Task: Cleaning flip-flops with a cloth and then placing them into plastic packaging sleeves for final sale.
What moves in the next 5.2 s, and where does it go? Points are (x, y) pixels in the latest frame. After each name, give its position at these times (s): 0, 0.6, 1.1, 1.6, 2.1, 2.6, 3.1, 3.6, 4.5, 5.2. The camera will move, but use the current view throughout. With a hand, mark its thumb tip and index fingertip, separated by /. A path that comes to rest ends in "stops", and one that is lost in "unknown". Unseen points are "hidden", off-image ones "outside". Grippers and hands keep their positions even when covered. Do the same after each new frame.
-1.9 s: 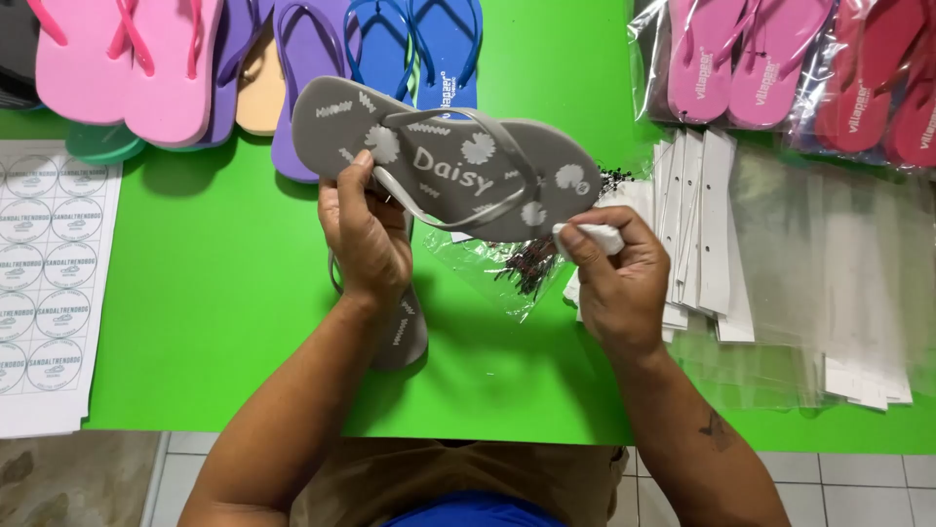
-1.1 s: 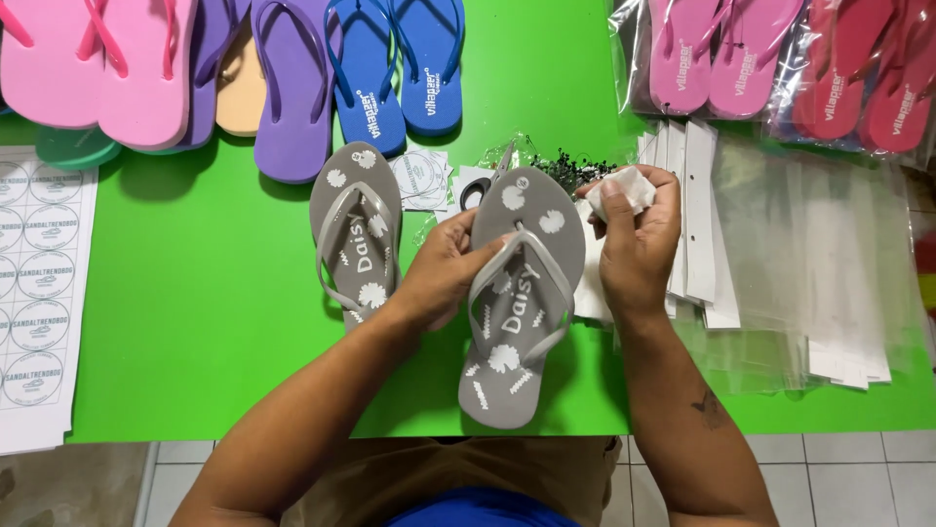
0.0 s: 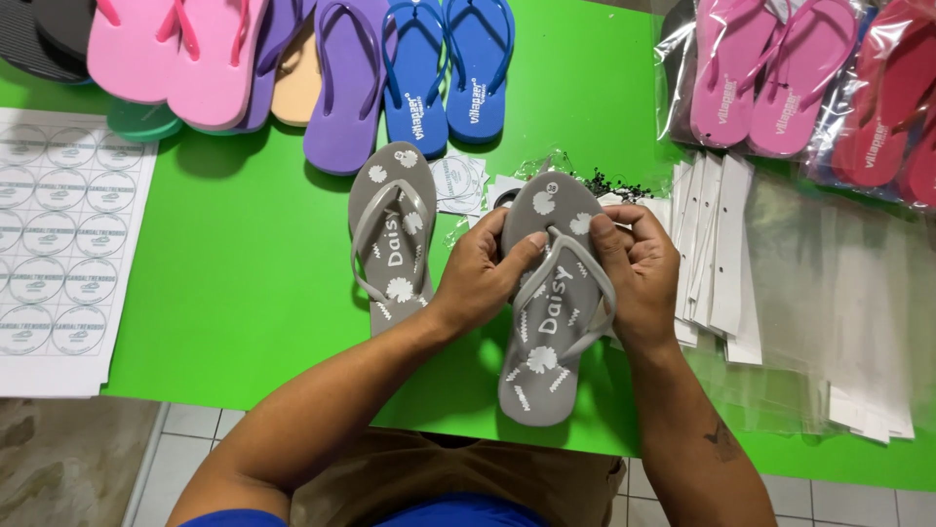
gray Daisy flip-flop: (550, 299) (592, 216) (600, 212) (497, 291) (471, 290) (468, 294) (464, 294) (465, 294) (462, 275) (462, 275)
gray Daisy flip-flop: (393, 243) (393, 243) (370, 286) (357, 311) (380, 304) (382, 304) (381, 305) (388, 301) (372, 289) (372, 289)
left hand: (548, 230)/(540, 232) (462, 164)/(462, 137) (352, 248)/(348, 231) (336, 268)/(332, 254) (378, 283)/(356, 247) (383, 302)/(344, 232) (388, 354)/(399, 221) (389, 339)/(425, 240) (562, 296)/(599, 229) (618, 284)/(593, 222)
right hand: (599, 217)/(592, 214) (614, 209)/(619, 196) (650, 216)/(645, 198) (524, 262)/(529, 229) (475, 287)/(511, 249) (500, 284)/(519, 243) (452, 366)/(446, 226) (452, 359)/(447, 212) (598, 219)/(599, 209) (610, 165)/(611, 160)

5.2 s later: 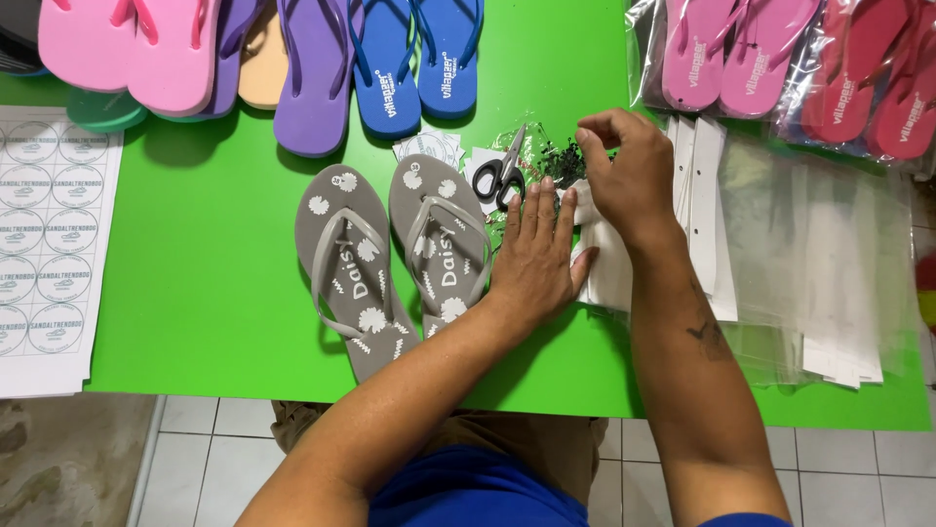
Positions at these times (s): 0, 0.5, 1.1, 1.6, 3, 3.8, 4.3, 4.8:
thin black tag string: hidden hidden hidden (568, 121) (565, 116) (580, 89) (677, 102) (591, 169)
left hand: (597, 252)/(569, 192) (596, 251)/(570, 192) (596, 251)/(579, 189) (597, 252)/(578, 190) (598, 253)/(580, 191) (598, 253)/(581, 191) (603, 253)/(580, 185) (599, 227)/(598, 177)
right hand: (582, 133)/(583, 128) (524, 131)/(551, 137) (558, 127)/(563, 104) (569, 99)/(573, 91) (574, 106)/(583, 113) (630, 51)/(633, 38) (682, 102)/(706, 103) (634, 163)/(689, 141)

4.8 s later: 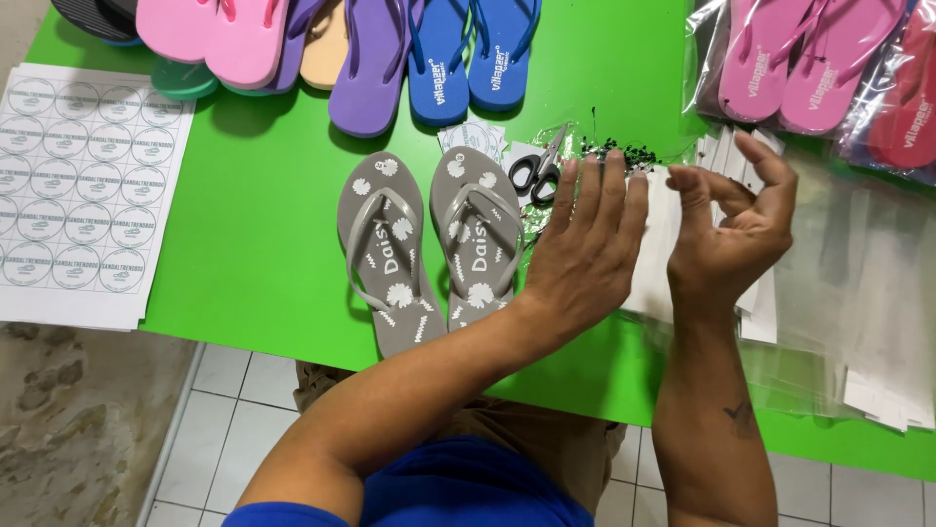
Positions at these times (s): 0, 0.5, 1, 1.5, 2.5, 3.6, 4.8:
thin black tag string: (633, 163) (549, 218) (507, 233) (462, 240) (440, 231) stops
left hand: (636, 224)/(639, 173) (557, 225)/(532, 235) (413, 230)/(403, 228) (426, 249)/(416, 229) (420, 226)/(409, 223) (443, 224)/(441, 215) (439, 227)/(438, 217)
right hand: (678, 160)/(739, 141) (550, 235)/(557, 204) (525, 237)/(520, 240) (477, 235)/(479, 243) (463, 233)/(471, 231) (446, 226)/(448, 221) (447, 226)/(447, 223)

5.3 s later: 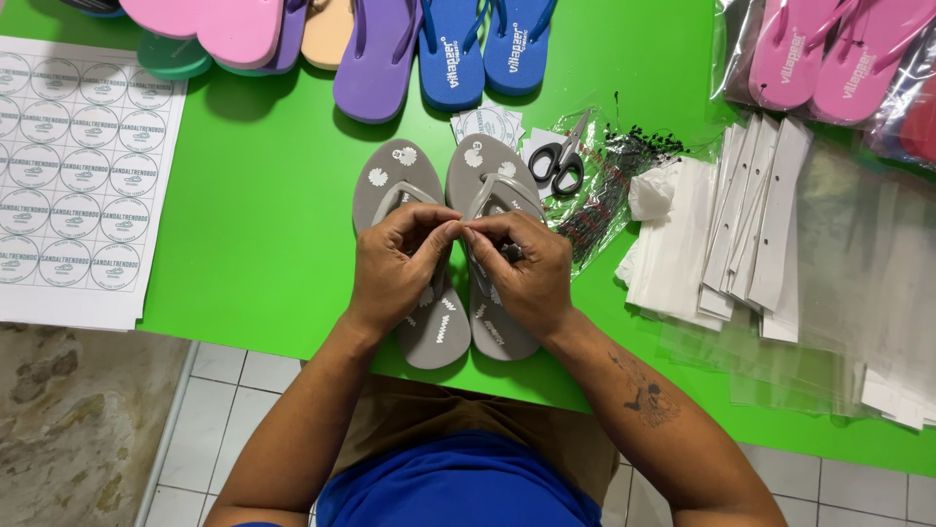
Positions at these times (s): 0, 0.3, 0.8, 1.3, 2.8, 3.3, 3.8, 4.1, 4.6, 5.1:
gray Daisy flip-flop: (496, 244) (496, 244) (496, 244) (496, 244) (496, 244) (496, 244) (496, 244) (495, 251) (486, 96) (474, 93)
gray Daisy flip-flop: (412, 250) (412, 250) (412, 250) (412, 250) (412, 250) (412, 250) (412, 250) (405, 251) (377, 80) (385, 75)
left hand: (457, 219)/(459, 215) (452, 218)/(454, 221) (454, 218)/(460, 209) (453, 216)/(459, 220) (453, 216)/(457, 221) (456, 218)/(460, 221) (503, 247)/(431, 178) (461, 241)/(457, 195) (454, 87)/(450, 23) (459, 67)/(396, 0)
right hand: (463, 225)/(463, 221) (463, 228)/(463, 221) (466, 222)/(470, 222) (469, 224)/(469, 225) (467, 226)/(465, 225) (466, 228)/(466, 226) (548, 193)/(564, 178) (513, 221)/(523, 228) (551, 225)/(567, 193) (531, 234)/(539, 207)

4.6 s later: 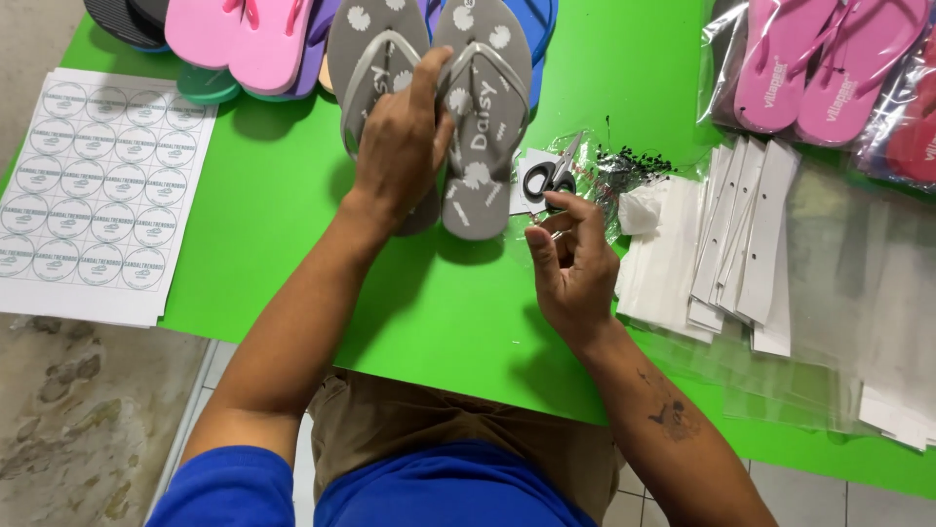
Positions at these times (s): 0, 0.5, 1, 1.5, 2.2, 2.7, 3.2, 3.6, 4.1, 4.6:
clear plastic sleeve with white header: (816, 256) (816, 256) (816, 256) (816, 256) (788, 240) (750, 224) (770, 179) (687, 167) (643, 181) (641, 193)
left hand: (450, 109)/(444, 53) (455, 92)/(397, 33) (549, 237)/(556, 231) (621, 264)/(636, 264) (599, 252)/(620, 246) (616, 273)/(654, 227) (601, 251)/(652, 228) (612, 212)/(624, 195) (492, 111)/(479, 96) (428, 102)/(410, 99)
right hand: (534, 232)/(550, 203) (516, 241)/(526, 217) (564, 214)/(558, 215) (756, 194)/(805, 196) (783, 222)/(797, 208) (739, 227)/(752, 186) (715, 205)/(719, 183) (650, 225)/(643, 238) (715, 307)/(689, 266) (812, 274)/(832, 273)

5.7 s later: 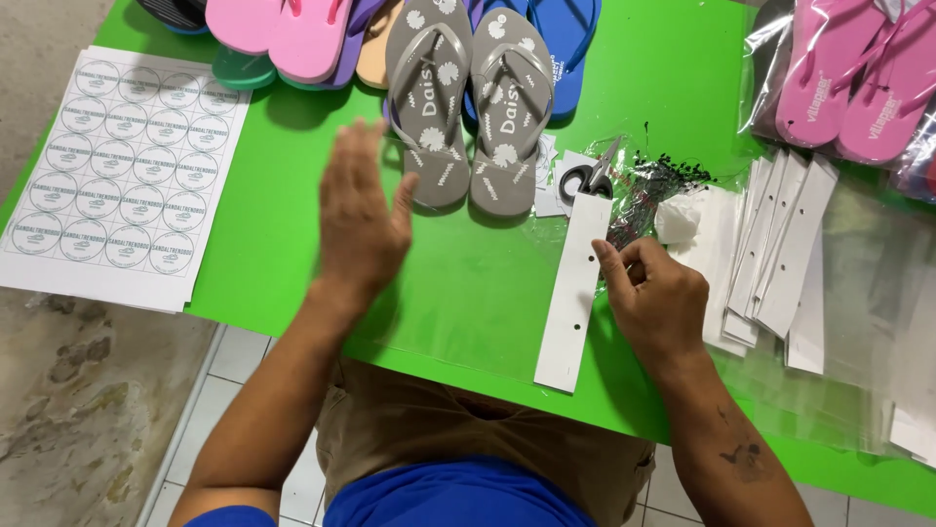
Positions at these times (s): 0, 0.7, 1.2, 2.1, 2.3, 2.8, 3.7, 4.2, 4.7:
gray Daisy flip-flop: (510, 113) (510, 113) (510, 113) (510, 113) (509, 113) (548, 20) (665, 169) (701, 153) (698, 145)
gray Daisy flip-flop: (430, 97) (430, 97) (430, 97) (430, 97) (431, 97) (445, 10) (602, 129) (605, 119) (595, 116)
clear plastic sleeve with white header: (475, 278) (462, 273) (453, 264) stops
left hand: (416, 174)/(382, 123) (405, 244)/(368, 182) (371, 149)/(322, 94) (432, 114)/(364, 79) (426, 116)/(372, 80) (408, 78)/(392, 61) (570, 208)/(562, 141) (591, 239)/(574, 194) (601, 236)/(573, 199)
right hand: (597, 244)/(619, 271) (519, 292)/(531, 242) (518, 293)/(531, 244) (529, 161)/(563, 133) (517, 144)/(558, 111) (543, 75)/(572, 64) (599, 204)/(646, 170) (627, 192)/(682, 161) (609, 201)/(669, 161)

